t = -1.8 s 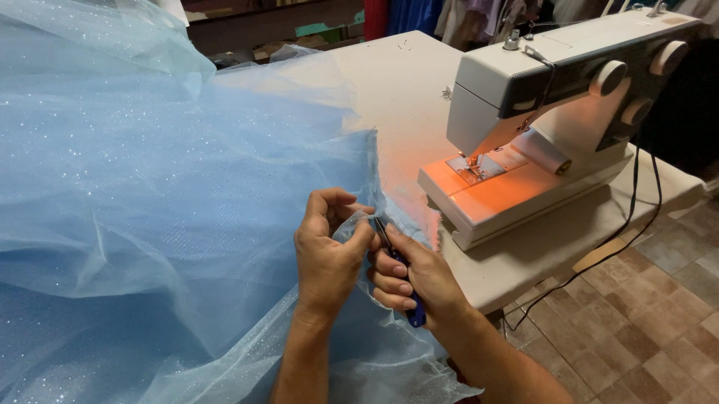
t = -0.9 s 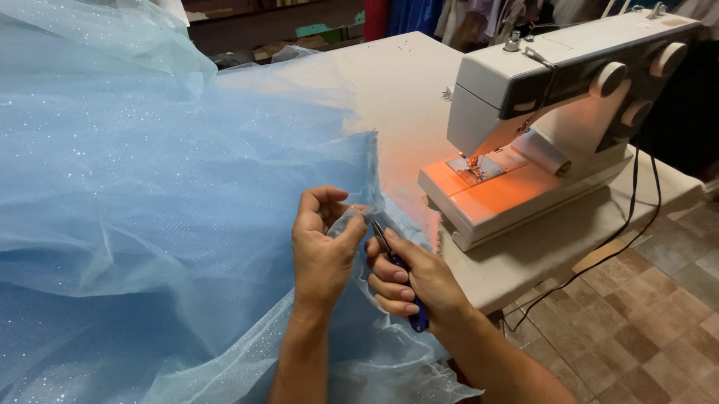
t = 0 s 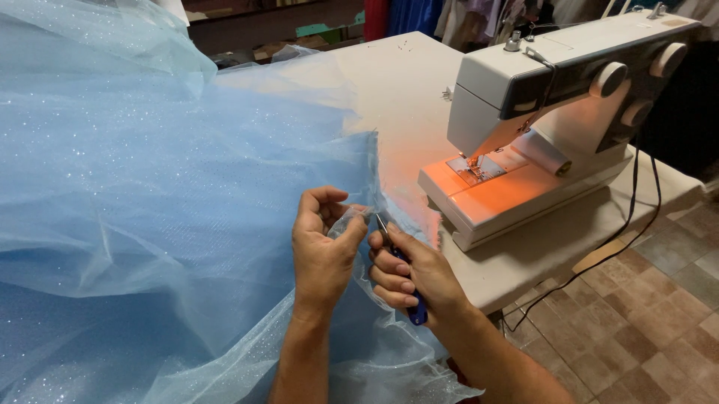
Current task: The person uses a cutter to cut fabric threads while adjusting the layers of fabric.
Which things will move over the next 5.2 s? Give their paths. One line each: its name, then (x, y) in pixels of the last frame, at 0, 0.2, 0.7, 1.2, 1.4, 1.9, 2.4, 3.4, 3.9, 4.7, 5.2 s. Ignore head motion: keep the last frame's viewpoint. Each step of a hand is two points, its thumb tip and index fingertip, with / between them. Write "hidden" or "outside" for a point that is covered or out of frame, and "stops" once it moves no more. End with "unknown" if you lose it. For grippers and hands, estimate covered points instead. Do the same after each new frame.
blue-handled thread snips: (401, 267) (402, 265) (400, 266) (400, 265) (400, 265) (403, 262) (399, 260) (397, 258) (399, 256) (413, 193) (424, 192)
left hand: (359, 219)/(345, 195) (359, 218)/(344, 195) (359, 217)/(342, 195) (359, 219)/(343, 195) (359, 218)/(343, 194) (357, 218)/(337, 195) (354, 219)/(336, 192) (353, 219)/(334, 193) (354, 218)/(334, 193) (371, 226)/(361, 186) (379, 195)/(380, 193)
right hand: (389, 226)/(372, 240) (391, 224)/(372, 239) (390, 224)/(369, 238) (390, 222)/(369, 238) (389, 222)/(370, 238) (392, 222)/(373, 238) (387, 218)/(366, 235) (387, 218)/(367, 233) (387, 217)/(369, 232) (378, 197)/(392, 173) (403, 198)/(403, 174)

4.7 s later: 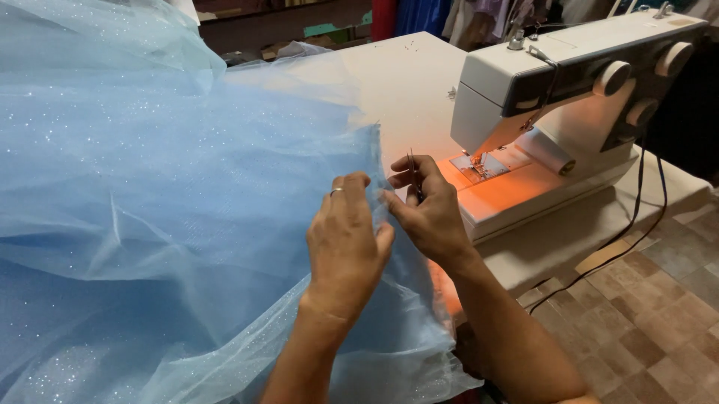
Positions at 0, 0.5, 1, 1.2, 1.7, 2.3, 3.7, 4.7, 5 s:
blue-handled thread snips: (417, 191) (428, 190) (460, 211) (436, 255) (421, 242) stops
glittery light blue tulle garment: (198, 222) (203, 214) (223, 186) (228, 176) (237, 177) (250, 172) stops
left hand: (375, 223)/(365, 183) (384, 193)/(385, 191) (381, 202)/(383, 200) (391, 196)/(386, 199) (390, 196)/(390, 195) (395, 196)/(394, 196) (393, 189)/(395, 189) stops
right hand: (382, 194)/(396, 171) (407, 196)/(407, 172) (448, 190)/(434, 184) (437, 210)/(395, 224) (420, 213)/(393, 218) (413, 207)/(402, 216) (414, 208)/(397, 214) stops

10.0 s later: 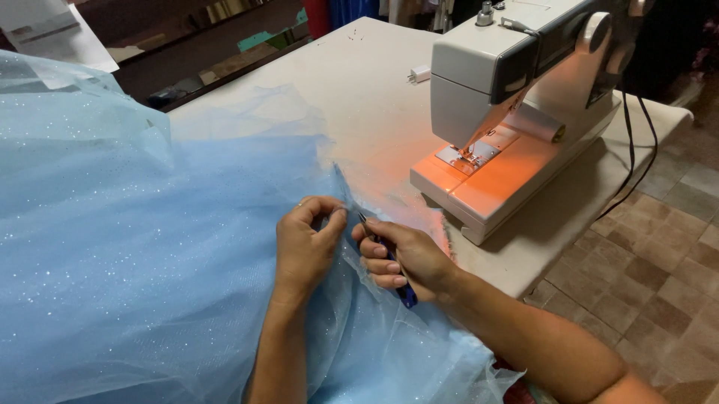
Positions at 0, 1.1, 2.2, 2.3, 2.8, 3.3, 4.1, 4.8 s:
blue-handled thread snips: (388, 257) (379, 250) stops

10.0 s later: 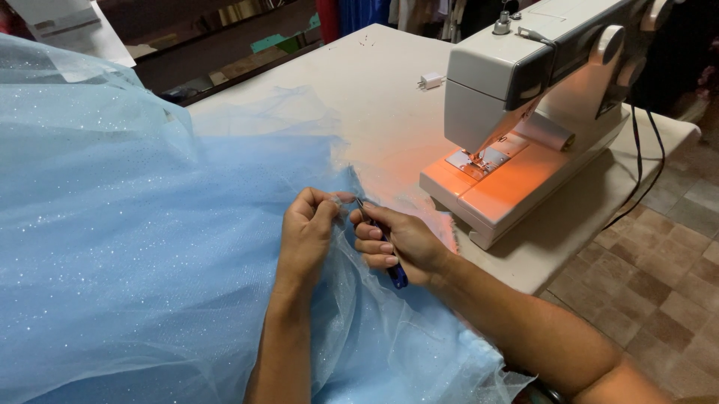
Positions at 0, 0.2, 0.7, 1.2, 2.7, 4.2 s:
blue-handled thread snips: (382, 239) (383, 240) (393, 248) (388, 194) (400, 192) (389, 235)
left hand: (336, 203)/(339, 207) (336, 204)/(339, 207) (336, 203)/(340, 208) (345, 212)/(341, 206) (346, 198)/(350, 198) (343, 196)/(349, 198)
right hand: (364, 204)/(348, 219) (365, 205)/(349, 220) (378, 203)/(359, 223) (367, 200)/(365, 192) (380, 185)/(373, 175) (364, 204)/(361, 222)

